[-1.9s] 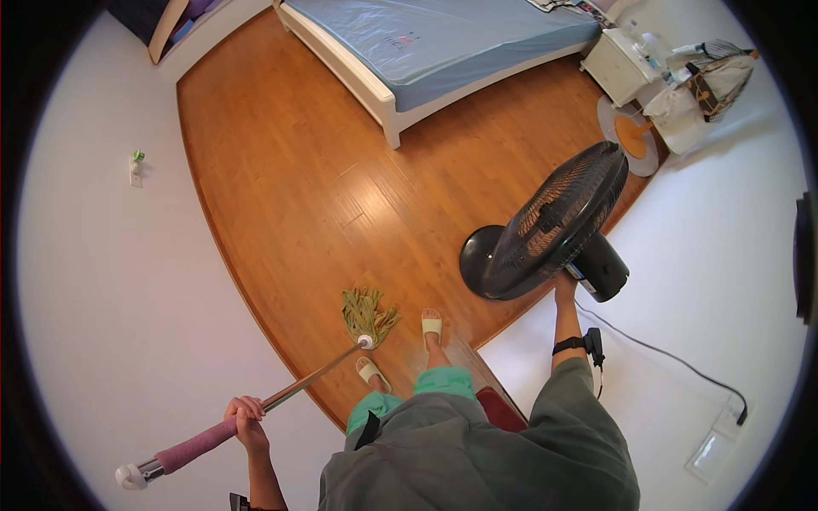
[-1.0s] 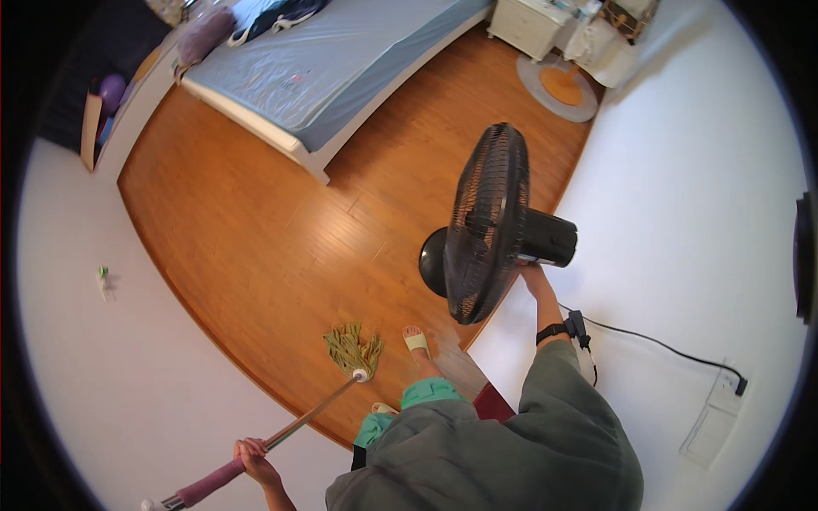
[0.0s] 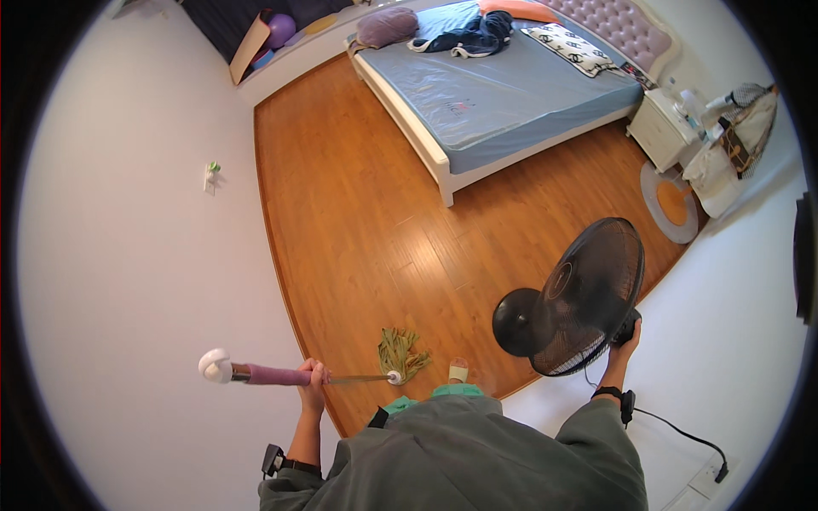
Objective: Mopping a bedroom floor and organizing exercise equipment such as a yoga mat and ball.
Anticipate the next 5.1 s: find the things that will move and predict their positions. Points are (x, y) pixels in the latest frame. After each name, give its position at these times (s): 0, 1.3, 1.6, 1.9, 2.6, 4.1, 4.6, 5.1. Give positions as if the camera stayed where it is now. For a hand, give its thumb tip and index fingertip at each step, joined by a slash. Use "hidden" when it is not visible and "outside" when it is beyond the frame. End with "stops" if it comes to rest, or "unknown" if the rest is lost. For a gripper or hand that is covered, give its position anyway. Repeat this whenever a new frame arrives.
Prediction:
string mop with pink grip: (336, 379) (357, 371) (322, 338) (282, 295) (231, 216) (232, 83) (244, 74) (225, 72)
black pedestal fan: (578, 307) (549, 318) stops
left hand: (318, 363)/(317, 377) (392, 369)/(393, 367) (354, 334)/(355, 332) (321, 298)/(311, 288) (268, 233)/(267, 234) (256, 96)/(251, 96) (267, 80)/(264, 83) (260, 146)/(259, 154)
right hand: (639, 321)/(628, 312) (379, 349)/(392, 346) (332, 398)/(350, 398) (279, 325)/(290, 331) (201, 187)/(198, 183) (214, 52)/(221, 51) (231, 26)/(233, 29) (234, 41)/(237, 43)

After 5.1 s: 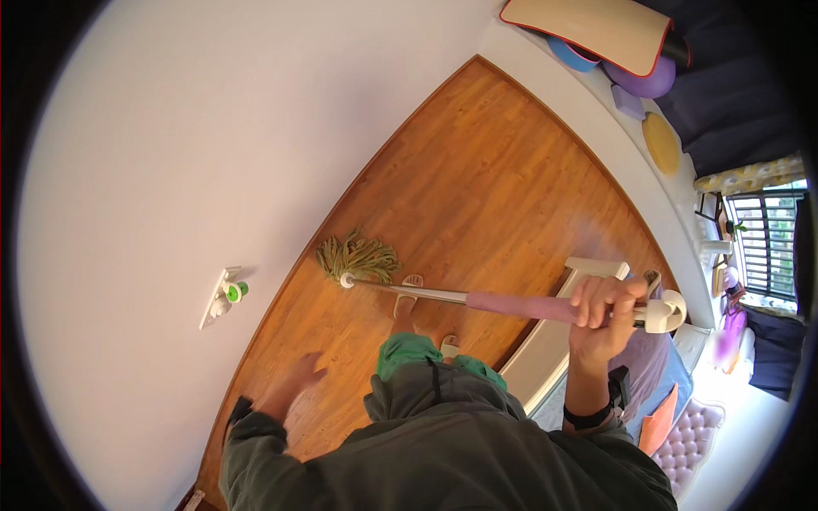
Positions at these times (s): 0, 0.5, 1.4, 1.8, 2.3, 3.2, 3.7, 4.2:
string mop with pink grip: (441, 295) (511, 426) (322, 415) (347, 408) (522, 347) (332, 472) (409, 492) (468, 489)
left hand: (327, 371)/(320, 352) (280, 403)/(270, 373) (328, 389)/(325, 385) (344, 376)/(345, 370) (525, 304)/(520, 297) (344, 436)/(339, 433) (414, 441)/(415, 438) (484, 461)/(481, 455)
right hand: (633, 298)/(618, 300) (635, 423)/(635, 387) (400, 449)/(396, 442) (439, 480)/(443, 465) (618, 488)/(616, 469) outside outside outside

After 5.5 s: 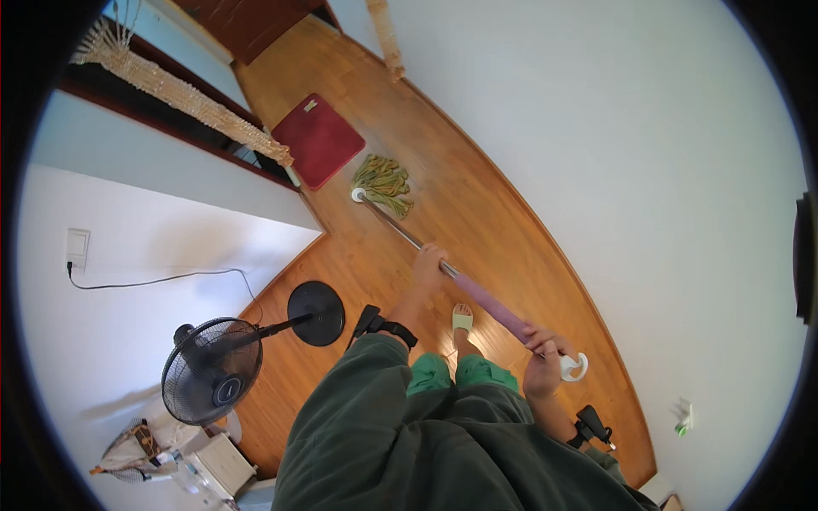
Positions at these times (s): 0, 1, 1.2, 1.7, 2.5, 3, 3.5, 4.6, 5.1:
string mop with pink grip: (445, 267) (384, 80) (368, 71) (332, 60) (310, 27) (306, 4) outside (248, 3) outside
left hand: (451, 266)/(446, 262) (439, 129)/(441, 121) (419, 112)/(416, 109) (363, 90)/(357, 89) (337, 51)/(333, 50) (333, 24)/(328, 24) (309, 13)/(302, 18) (270, 17)/(269, 16) outside
right hand: (553, 343)/(542, 350) (262, 15)/(296, 18) (229, 66)/(262, 59) (290, 48)/(305, 45) outside/(296, 4) outside outside outside outside

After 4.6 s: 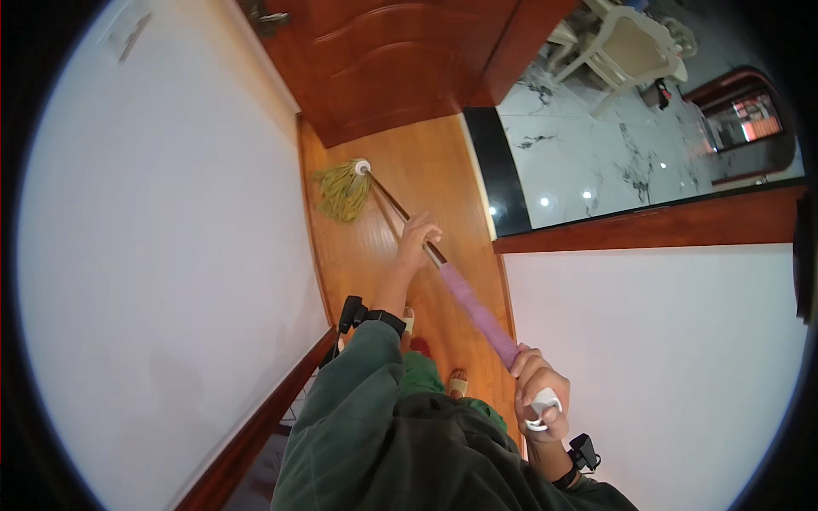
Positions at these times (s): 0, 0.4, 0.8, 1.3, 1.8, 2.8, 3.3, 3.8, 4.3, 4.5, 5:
string mop with pink grip: (433, 253) (534, 263) (540, 356) (555, 449) (523, 510) (509, 328) (416, 325) (426, 324) (470, 198) (493, 147) (558, 84)
left hand: (437, 239)/(436, 233) (515, 263)/(527, 254) (507, 344)/(515, 339) (528, 426)/(533, 427) (493, 505)/(498, 501) (466, 301)/(476, 301) (395, 301)/(394, 296) (441, 294)/(431, 279) (463, 203)/(451, 190) (478, 173)/(473, 165) (536, 121)/(534, 113)
right hand: (551, 414)/(527, 403) (636, 430)/(594, 406) (643, 493)/(635, 462) outside outside (583, 448)/(569, 447) (526, 469)/(527, 455) outside (457, 360)/(473, 330) (487, 210)/(488, 197) (560, 39)/(574, 48)

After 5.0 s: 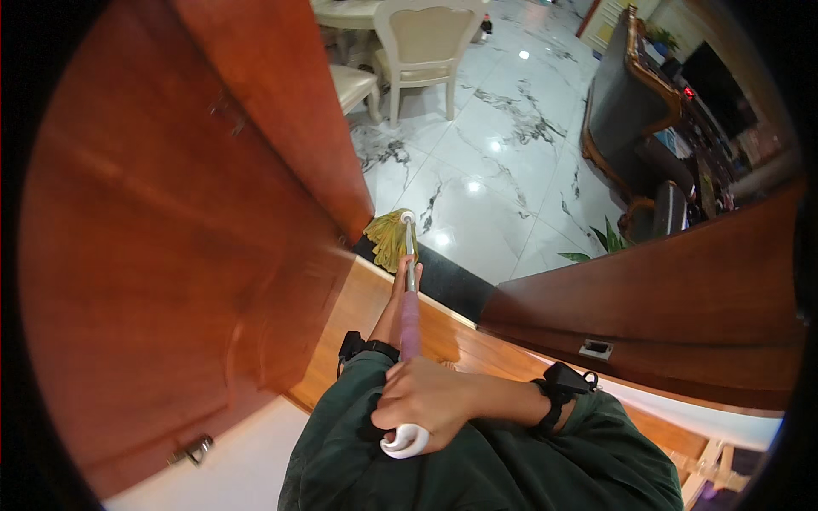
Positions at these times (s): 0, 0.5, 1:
string mop with pink grip: (410, 275) (462, 209) (482, 225)
left hand: (421, 264)/(412, 255) (477, 254)/(472, 238) (472, 267)/(465, 262)
right hand: (391, 440)/(408, 421) (380, 220)/(427, 185) (668, 181)/(666, 181)

